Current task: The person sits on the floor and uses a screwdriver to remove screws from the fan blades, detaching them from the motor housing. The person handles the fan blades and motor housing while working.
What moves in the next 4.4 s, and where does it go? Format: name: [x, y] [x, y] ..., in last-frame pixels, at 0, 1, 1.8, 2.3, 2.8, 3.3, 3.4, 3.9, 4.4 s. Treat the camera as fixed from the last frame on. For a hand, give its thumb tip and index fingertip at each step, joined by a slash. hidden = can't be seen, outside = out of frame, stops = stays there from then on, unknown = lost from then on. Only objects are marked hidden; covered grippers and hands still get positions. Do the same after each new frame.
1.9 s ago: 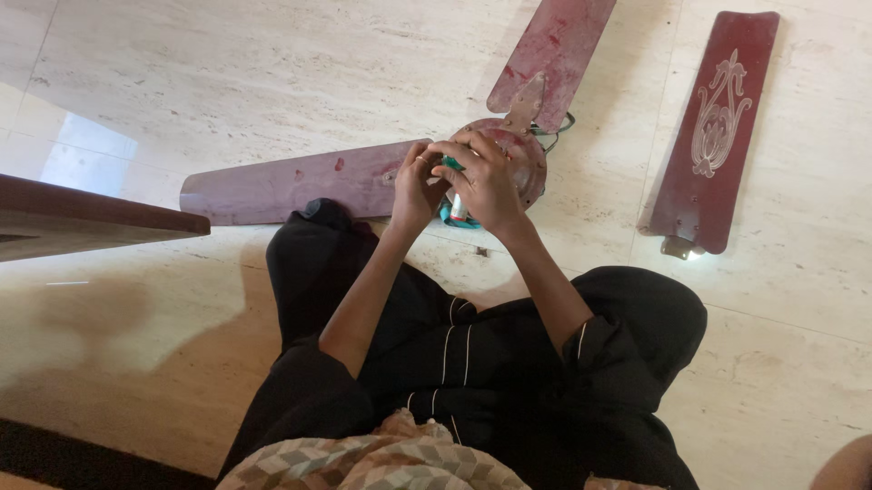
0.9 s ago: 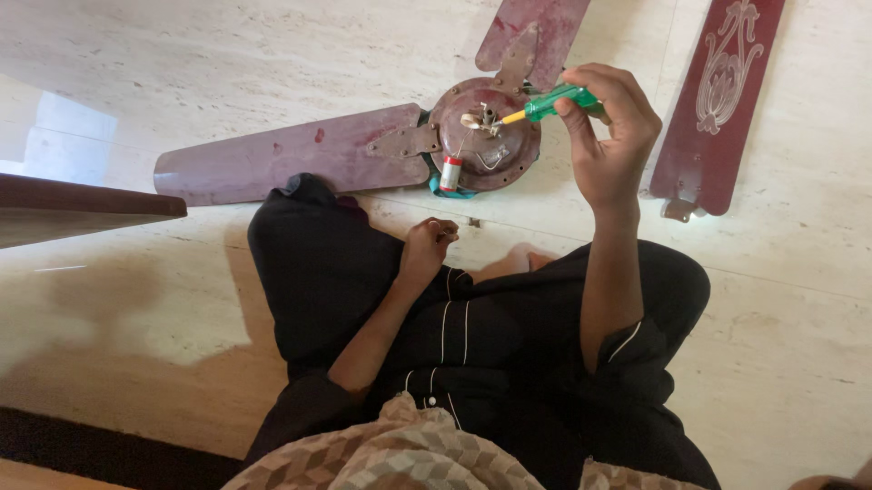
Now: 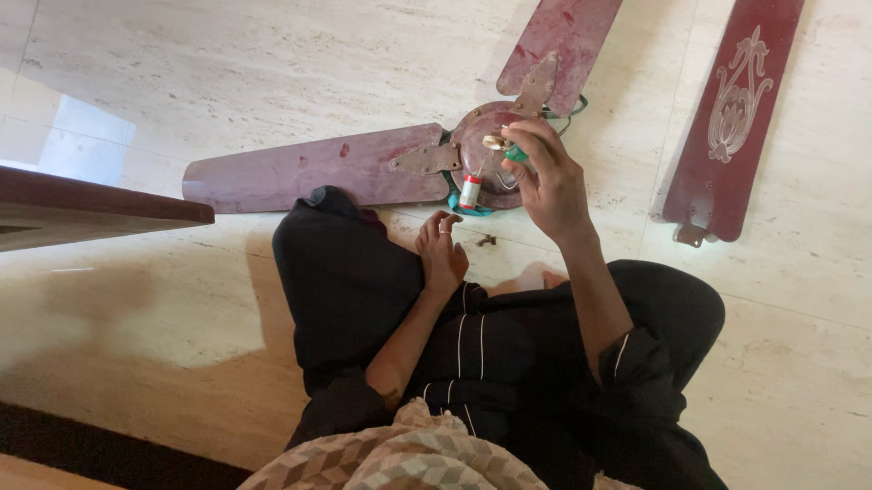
green-handled screwdriver: [514, 154] [508, 136] [460, 106] [464, 87] [472, 89] [468, 92] [466, 108] [474, 105] [466, 98]
left hand: [456, 246]/[458, 218] [483, 255]/[448, 212] [433, 208]/[448, 189] [463, 107]/[458, 102] [470, 114]/[466, 89] [467, 115]/[465, 88] [474, 113]/[471, 89] [471, 114]/[475, 86] [471, 117]/[470, 100]
right hand: [504, 163]/[509, 134] [487, 137]/[538, 115] [447, 103]/[468, 70] [440, 110]/[437, 102] [453, 94]/[464, 67] [456, 104]/[465, 83] [462, 94]/[453, 85] [482, 96]/[453, 82] [465, 103]/[457, 75]

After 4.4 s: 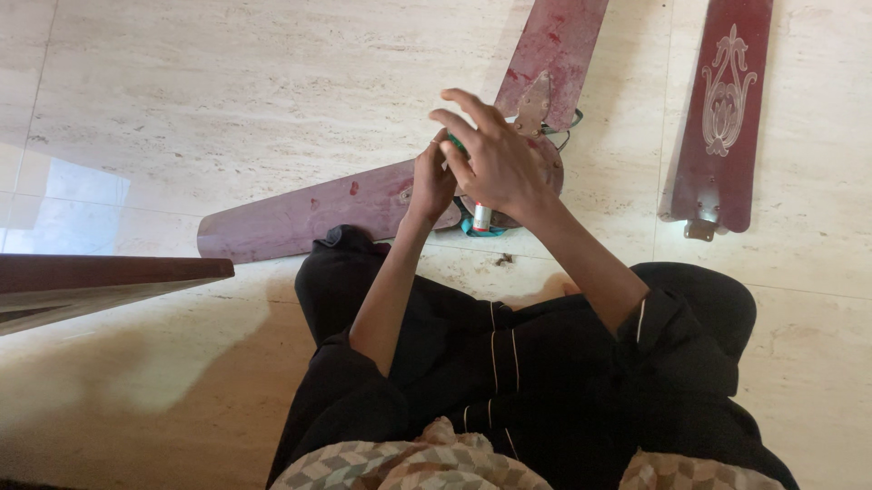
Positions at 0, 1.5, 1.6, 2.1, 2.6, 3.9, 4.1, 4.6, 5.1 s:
green-handled screwdriver: [455, 142] [643, 141] [649, 140] [592, 169] [591, 170] [611, 214] [616, 223] [640, 221] [652, 222]
maroon fan blade: [324, 214] [324, 214] [324, 214] [324, 214] [324, 214] [579, 46] [686, 31] [749, 76] [739, 123]
left hand: [464, 156]/[461, 140] [449, 173]/[454, 170] [446, 168]/[445, 167] [479, 268]/[480, 257] [468, 258]/[460, 247] [607, 118]/[606, 78] [578, 150]/[566, 114] [523, 170]/[510, 173] [522, 172]/[509, 179]
right hand: [455, 146]/[444, 122] [726, 138]/[727, 127] [737, 139]/[738, 128] [626, 154]/[628, 139] [620, 155]/[620, 140] [601, 165]/[601, 170] [670, 155]/[657, 161] [709, 186]/[695, 186] [711, 222]/[704, 222]

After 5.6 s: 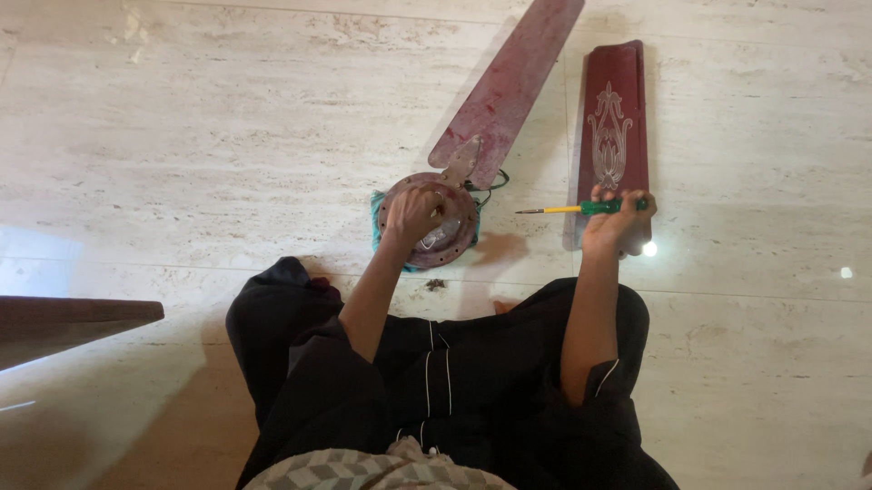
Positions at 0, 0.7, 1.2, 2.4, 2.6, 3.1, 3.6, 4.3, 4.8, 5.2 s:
green-handled screwdriver: [583, 208] [500, 194] [494, 200] [460, 195] [458, 202] [460, 200] [467, 193] stops
maroon fan blade: [511, 82] [559, 120] [571, 144] stops
round fan motor housing: [428, 220] [418, 219] [418, 219] [409, 222] stops
left hand: [440, 213]/[443, 209] [425, 222]/[427, 217] [425, 219]/[426, 217] [459, 210]/[455, 201] [457, 208]/[449, 203] [462, 204]/[453, 202] [471, 206]/[462, 201] [470, 204]/[458, 197] [472, 210]/[457, 200] [463, 204]/[463, 194]
right hand: [637, 195]/[634, 195] [503, 197]/[524, 178] [498, 205]/[514, 184] [457, 175]/[459, 184] [460, 178]/[459, 196] [468, 177]/[460, 190] [482, 167]/[472, 173] [477, 170]/[474, 187] [464, 176]/[462, 177] [472, 173]/[464, 175]

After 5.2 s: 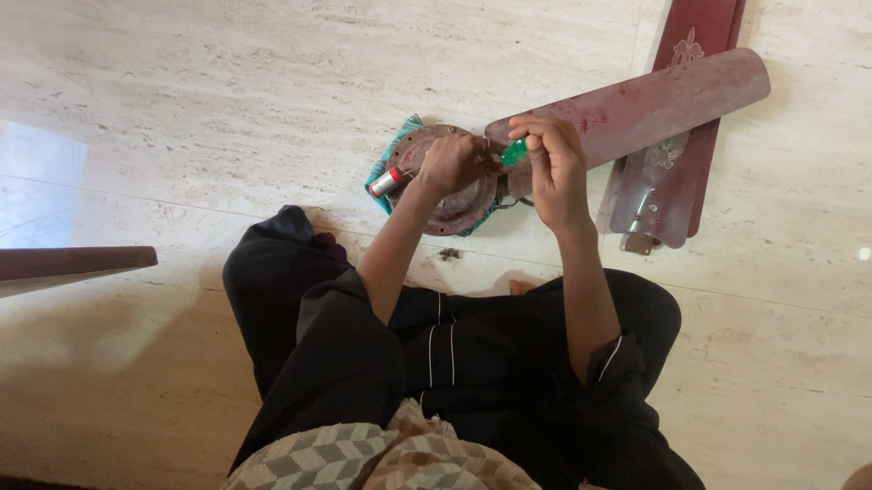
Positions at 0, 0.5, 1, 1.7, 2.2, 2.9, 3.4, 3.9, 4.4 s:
left hand: [499, 169]/[499, 158] [500, 170]/[485, 163] [498, 170]/[484, 160] [496, 170]/[489, 158] [495, 174]/[490, 164] [495, 174]/[486, 167] [502, 176]/[486, 172] [497, 170]/[488, 165] [504, 174]/[499, 163]
right hand: [523, 137]/[512, 137] [510, 143]/[498, 124] [506, 151]/[493, 135] [496, 151]/[506, 132] [498, 154]/[507, 145] [507, 155]/[508, 133] [514, 150]/[512, 127] [517, 152]/[502, 131] [521, 150]/[520, 131]

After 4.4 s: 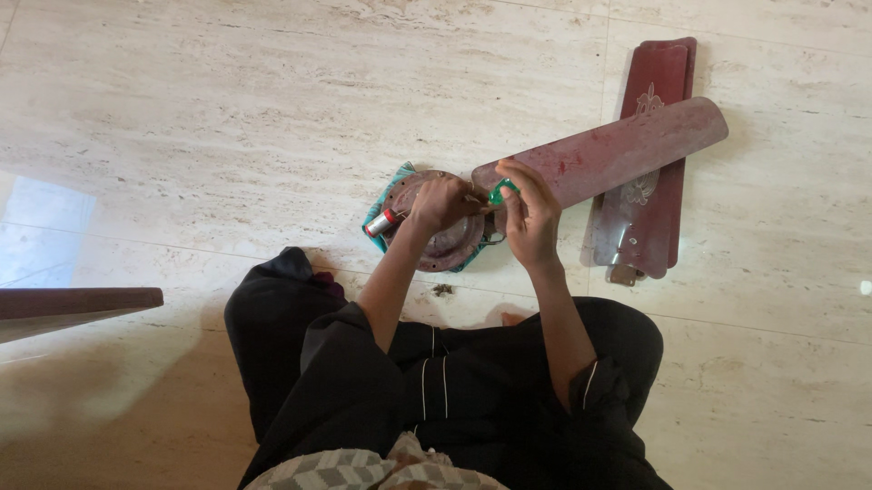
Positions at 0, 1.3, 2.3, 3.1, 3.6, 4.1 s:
left hand: [489, 208]/[485, 198] [470, 208]/[463, 208] [468, 206]/[462, 207] [463, 200]/[466, 203] [462, 200]/[464, 205] [462, 205]/[461, 209]
right hand: [502, 186]/[500, 169] [467, 207]/[483, 185] [490, 191]/[495, 167] [519, 186]/[510, 167] [501, 194]/[486, 181] [493, 205]/[475, 195]

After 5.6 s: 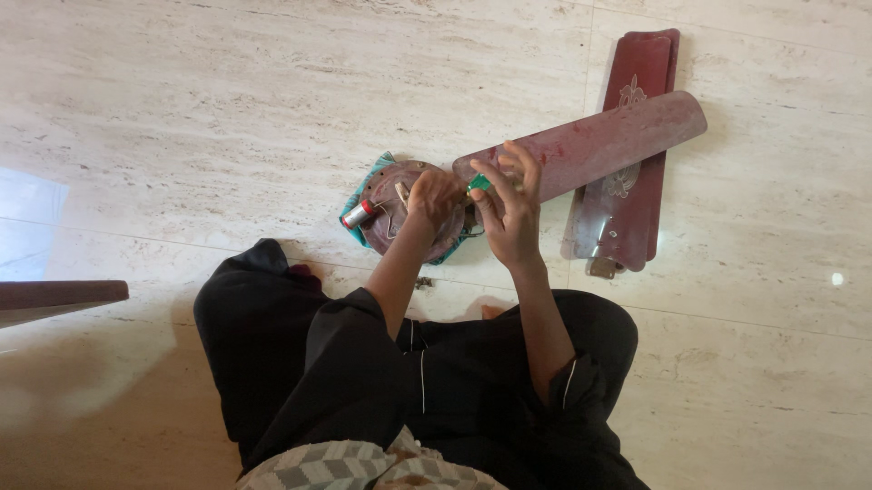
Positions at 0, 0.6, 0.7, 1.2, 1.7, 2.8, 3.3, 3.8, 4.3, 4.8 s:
green-handled screwdriver: [477, 184] [482, 177] [483, 179] [488, 190] [541, 200] [504, 185] [495, 189] stops
left hand: [452, 196]/[449, 199] [450, 194]/[450, 195] [448, 196]/[449, 197] [452, 193]/[452, 196] [459, 251]/[454, 245] [445, 240]/[442, 232] [446, 199]/[451, 185] [448, 199]/[454, 183] [449, 201]/[450, 187] [450, 207]/[454, 184]
right hand: [475, 190]/[477, 165] [469, 182]/[485, 152] [480, 178]/[484, 151] [479, 186]/[482, 181] [556, 181]/[578, 165] [497, 184]/[525, 165] [489, 192]/[507, 175] stops

